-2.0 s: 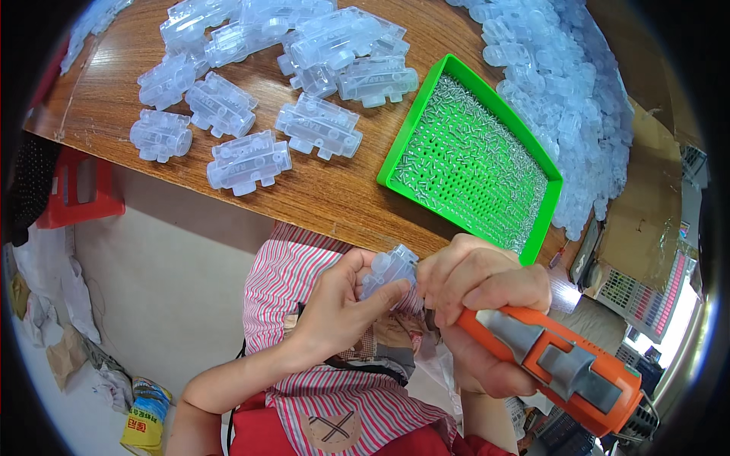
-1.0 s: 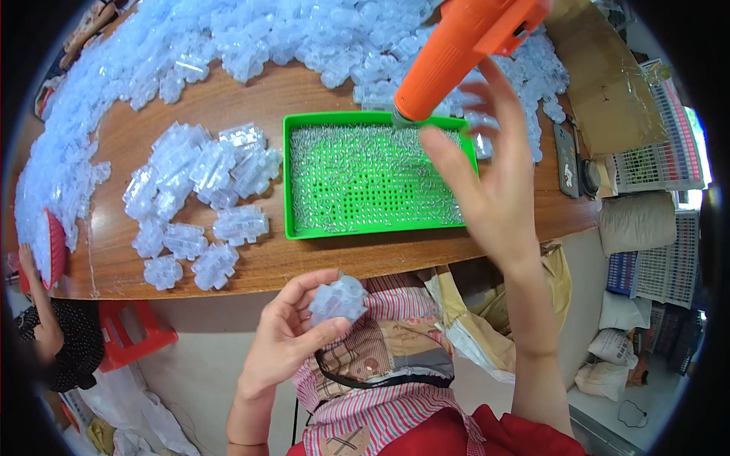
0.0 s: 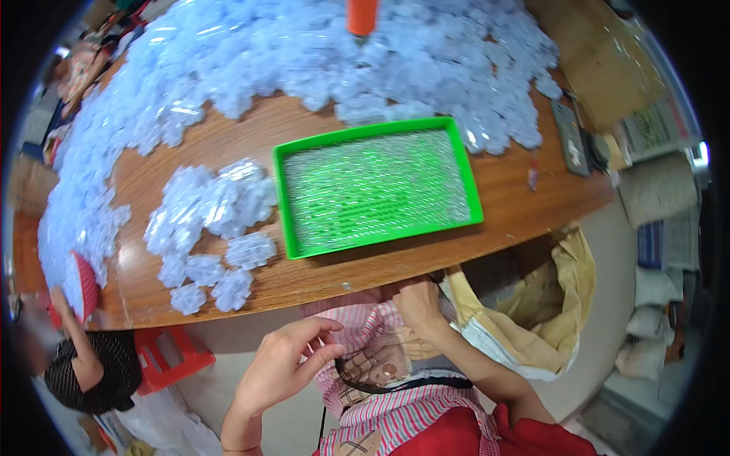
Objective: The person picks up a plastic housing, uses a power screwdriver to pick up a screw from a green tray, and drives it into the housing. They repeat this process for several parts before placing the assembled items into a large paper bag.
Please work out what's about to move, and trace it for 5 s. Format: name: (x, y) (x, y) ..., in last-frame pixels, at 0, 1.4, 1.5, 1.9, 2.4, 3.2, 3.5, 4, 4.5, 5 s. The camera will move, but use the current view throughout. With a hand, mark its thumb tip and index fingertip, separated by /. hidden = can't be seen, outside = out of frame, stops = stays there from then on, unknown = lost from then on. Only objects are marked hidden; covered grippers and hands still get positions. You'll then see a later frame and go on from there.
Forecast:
orange power screwdriver: (363, 16) (455, 65) (458, 106) (457, 166) (444, 167) (404, 293) (394, 331) (462, 171) (455, 170) (394, 309)
clear plastic housing: (220, 203) (298, 301) (329, 316) (365, 311) (366, 309) (365, 305) (367, 304) (366, 323) (368, 313) (369, 297)
left hand: (340, 350)/(335, 331) (319, 318)/(311, 294) (340, 327)/(342, 306) (362, 314)/(372, 299) (365, 313)/(370, 298) (366, 307)/(373, 305) (366, 310)/(372, 309) (366, 327)/(367, 308) (363, 323)/(357, 307) (367, 304)/(359, 295)
right hand: (395, 290)/(400, 293) (384, 71)/(361, 54) (383, 119)/(343, 111) (382, 187)/(338, 163) (366, 197)/(338, 168) (367, 366)/(314, 277) (334, 383)/(321, 305) (435, 195)/(342, 152) (391, 188)/(345, 167) (368, 403)/(311, 286)

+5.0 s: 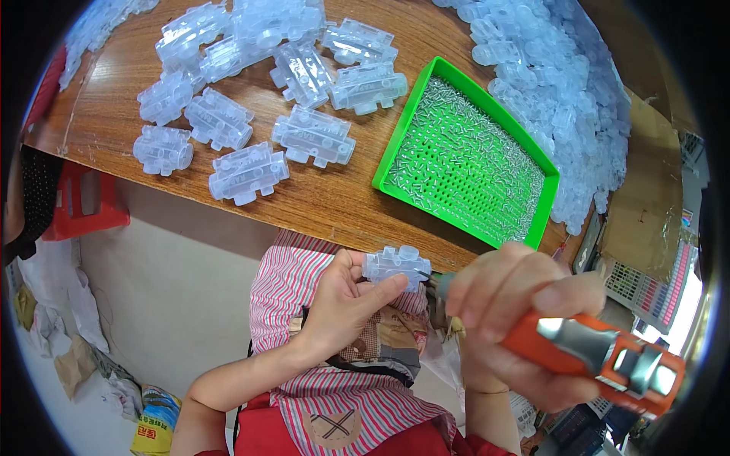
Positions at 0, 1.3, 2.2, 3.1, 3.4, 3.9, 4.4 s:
orange power screwdriver: (576, 348) (595, 238) (583, 234) (521, 348) (513, 355) (621, 187) (649, 94)
clear plastic housing: (396, 268) (378, 298) (386, 278) (389, 276) (387, 276) (436, 272) (506, 300)
left hand: (398, 277)/(384, 259) (391, 315)/(384, 277) (392, 280)/(397, 278) (400, 284)/(400, 274) (396, 281)/(396, 271) (450, 293)/(442, 253) (439, 275)/(461, 203)
right hand: (579, 429)/(547, 299) (619, 261)/(565, 167) (598, 248)/(545, 162) (495, 416)/(466, 292) (465, 410)/(439, 277) (623, 195)/(611, 131) (500, 320)/(507, 291)

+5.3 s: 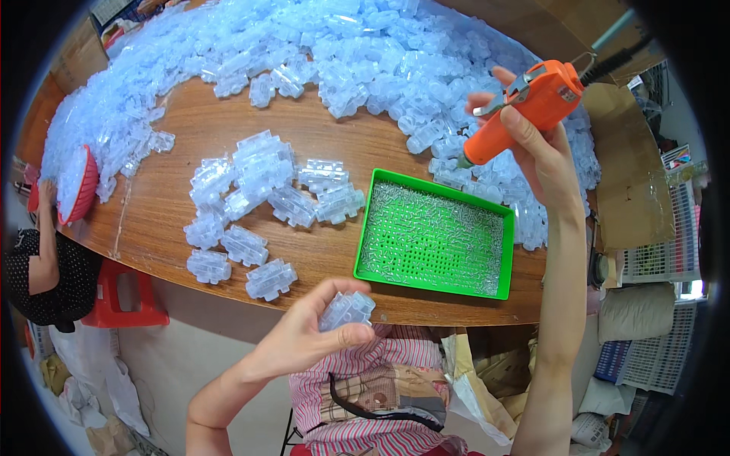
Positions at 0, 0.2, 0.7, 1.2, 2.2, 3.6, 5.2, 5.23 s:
orange power screwdriver: (522, 114) (526, 144) (518, 248) (509, 247) (462, 344) (523, 284) (519, 256) (517, 255)
clear plastic housing: (347, 313) (363, 346) (382, 338) (382, 334) (388, 329) (384, 331) (377, 346) (377, 345)
left hand: (371, 331)/(361, 293) (366, 337)/(373, 326) (383, 341)/(394, 338) (385, 338)/(391, 332) (393, 339)/(390, 335) (386, 339)/(388, 327) (387, 355)/(383, 333) (387, 355)/(383, 334)
right hand: (509, 112)/(503, 74) (485, 157)/(488, 109) (508, 246)/(476, 211) (493, 245)/(471, 215) (437, 371)/(417, 312) (554, 309)/(508, 236) (512, 256)/(482, 218) (509, 257)/(480, 219)

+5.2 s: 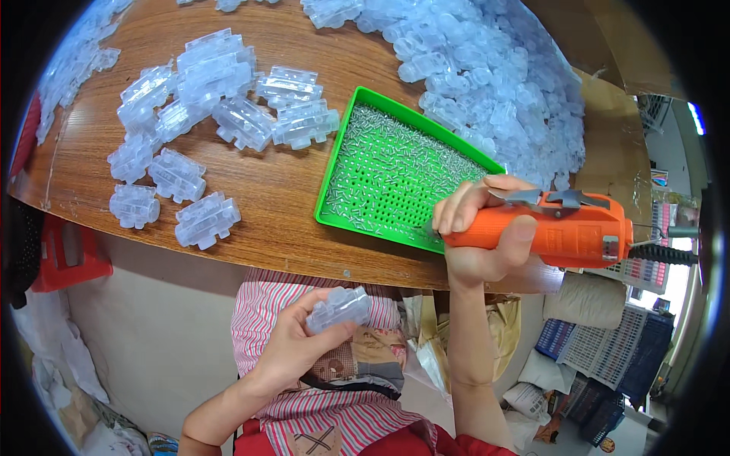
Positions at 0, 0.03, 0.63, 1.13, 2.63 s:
orange power screwdriver: (536, 228) (535, 227) (520, 238) (493, 333) (568, 124)
clear plastic housing: (339, 310) (339, 309) (339, 298) (346, 293) (367, 278)
left hand: (351, 322)/(346, 294) (351, 321)/(345, 294) (354, 306)/(353, 293) (355, 298)/(360, 294) (375, 314)/(382, 260)
right hand: (532, 227)/(493, 173) (529, 227)/(492, 174) (515, 237)/(482, 173) (494, 386)/(454, 274) (507, 162)/(572, 138)

